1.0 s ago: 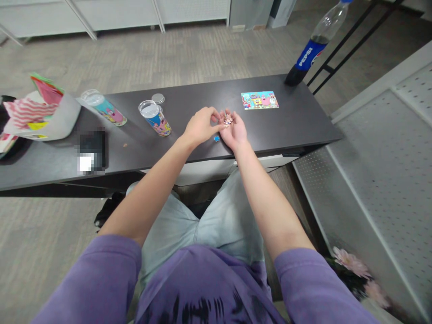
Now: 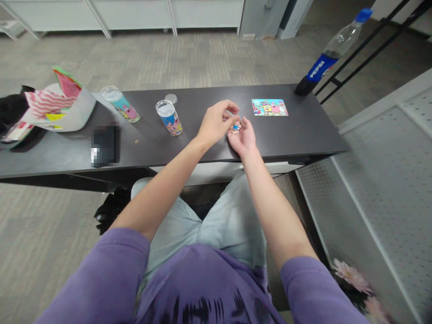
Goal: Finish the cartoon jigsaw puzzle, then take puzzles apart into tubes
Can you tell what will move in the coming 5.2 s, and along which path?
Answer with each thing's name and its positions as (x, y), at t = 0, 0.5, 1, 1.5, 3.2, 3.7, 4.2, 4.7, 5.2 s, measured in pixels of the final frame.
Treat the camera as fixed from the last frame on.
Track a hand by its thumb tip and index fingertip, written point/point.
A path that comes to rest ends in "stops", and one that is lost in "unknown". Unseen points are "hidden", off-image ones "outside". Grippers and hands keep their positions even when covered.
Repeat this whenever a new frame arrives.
dark blue cartoon puzzle tube: (169, 118) (169, 118) (169, 115) (173, 115) (114, 126) (124, 121) stops
light turquoise cartoon puzzle tube: (121, 104) (121, 104) (121, 104) (121, 104) (125, 100) (197, 122) (196, 124) (196, 124) (180, 118)
cartoon jigsaw puzzle: (269, 107) (269, 107) (269, 107) (269, 107) (269, 107) (269, 107) (269, 107) (266, 107) (254, 113)
handful of loose puzzle pieces: (236, 127) (201, 94) (181, 81) (181, 79) hidden hidden hidden hidden hidden
left hand: (234, 119)/(237, 114) (180, 130)/(149, 107) (179, 123)/(168, 109) (181, 123)/(171, 110) (130, 126)/(116, 122) (141, 128)/(121, 118) unknown
right hand: (241, 115)/(240, 117) (201, 66)/(199, 85) (179, 46)/(174, 71) (184, 45)/(175, 71) (114, 111)/(127, 101) (183, 129)/(195, 121) (219, 123)/(225, 111) (246, 120)/(258, 110) (233, 131)/(245, 117)

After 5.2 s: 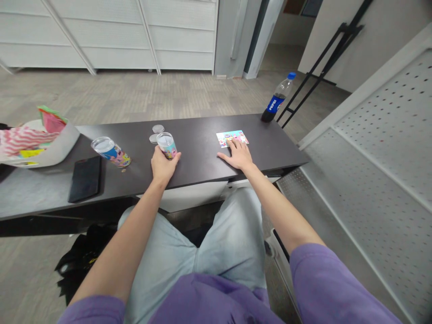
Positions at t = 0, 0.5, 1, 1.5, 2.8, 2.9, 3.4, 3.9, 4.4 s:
cartoon jigsaw puzzle: (232, 138) (202, 154) (200, 155) (204, 155) stops
left hand: (176, 149)/(167, 146) (166, 153)/(151, 146) (198, 166)/(191, 156) (200, 161)/(193, 150) (203, 157)/(196, 147) (204, 157)/(197, 147) (204, 156)/(198, 146) (203, 163)/(200, 152) (202, 165)/(199, 155)
right hand: (216, 153)/(225, 141) (187, 175)/(191, 158) (207, 153)/(211, 143) (210, 145)/(210, 145) (207, 145)/(210, 147) (207, 145)/(210, 147) (205, 144)/(209, 146) (204, 147)/(208, 145) (200, 157)/(204, 148)

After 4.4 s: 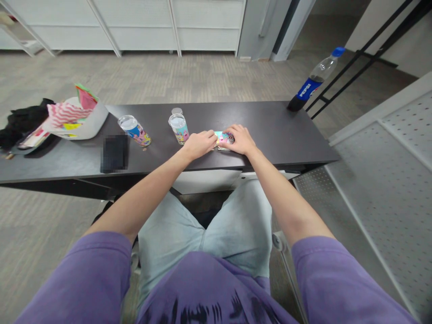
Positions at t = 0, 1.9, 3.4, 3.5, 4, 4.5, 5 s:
left hand: (217, 152)/(215, 142) (212, 125)/(208, 125) (220, 140)/(214, 135) (221, 140)/(214, 135) (223, 139)/(217, 134) (222, 147)/(213, 139) (221, 140)/(216, 136)

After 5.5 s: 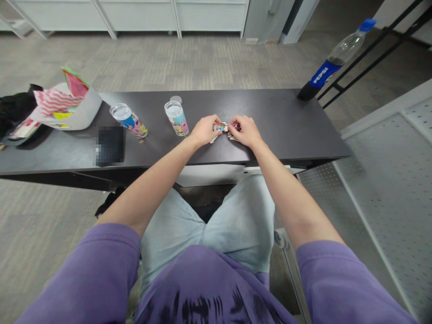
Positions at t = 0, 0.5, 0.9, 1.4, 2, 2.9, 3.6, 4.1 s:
left hand: (224, 130)/(220, 124) (223, 133)/(219, 123) (218, 136)/(213, 129) (219, 134)/(215, 125) (213, 136)/(208, 129) (211, 136)/(205, 128) (210, 136)/(204, 129) (212, 138)/(206, 131)
right hand: (228, 128)/(229, 127) (230, 118)/(234, 121) (238, 112)/(238, 116) (222, 136)/(227, 129) (232, 126)/(228, 123) (230, 127)/(231, 124) stops

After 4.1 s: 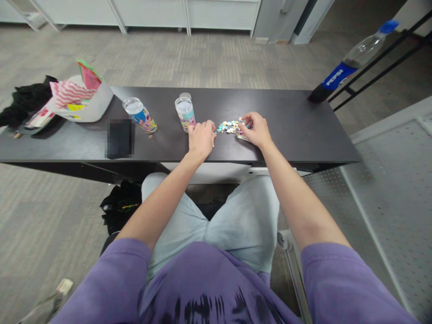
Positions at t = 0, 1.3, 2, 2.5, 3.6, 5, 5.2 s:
cartoon jigsaw puzzle: (229, 128) (233, 129) (239, 128) (242, 127) (240, 126) (242, 129) (241, 129)
left hand: (219, 136)/(214, 129) (228, 143)/(217, 123) (234, 129)/(230, 119) (246, 138)/(241, 129) (243, 139)/(237, 132) (243, 130)/(237, 125) (238, 129)/(233, 124)
right hand: (238, 126)/(240, 122) (251, 116)/(249, 117) (243, 140)/(247, 131) (252, 133)/(252, 127) (247, 138)/(252, 130) (244, 138)/(248, 126) (241, 139)/(244, 126)

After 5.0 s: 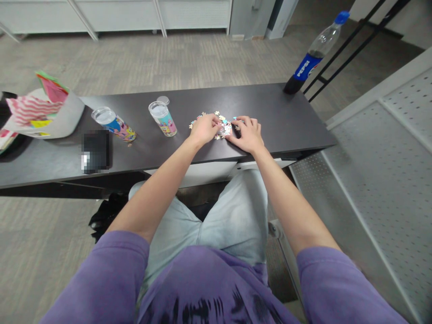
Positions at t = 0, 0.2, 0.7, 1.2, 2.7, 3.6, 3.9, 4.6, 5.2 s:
cartoon jigsaw puzzle: (223, 127) (222, 127) (221, 126) (218, 126) (213, 125) stops
left hand: (224, 128)/(218, 124) (219, 127)/(214, 123) (220, 131)/(215, 127) (217, 136)/(214, 130) (209, 142)/(204, 133) (208, 142)/(204, 133) (208, 142)/(204, 133) (208, 140)/(199, 123) (209, 141)/(201, 124)
right hand: (226, 136)/(229, 124) (224, 137)/(226, 123) (223, 139)/(226, 124) (221, 138)/(226, 123) (226, 140)/(230, 132) (223, 130)/(224, 129) (234, 131)/(235, 126) (230, 129)/(232, 130) (226, 130)/(233, 130)

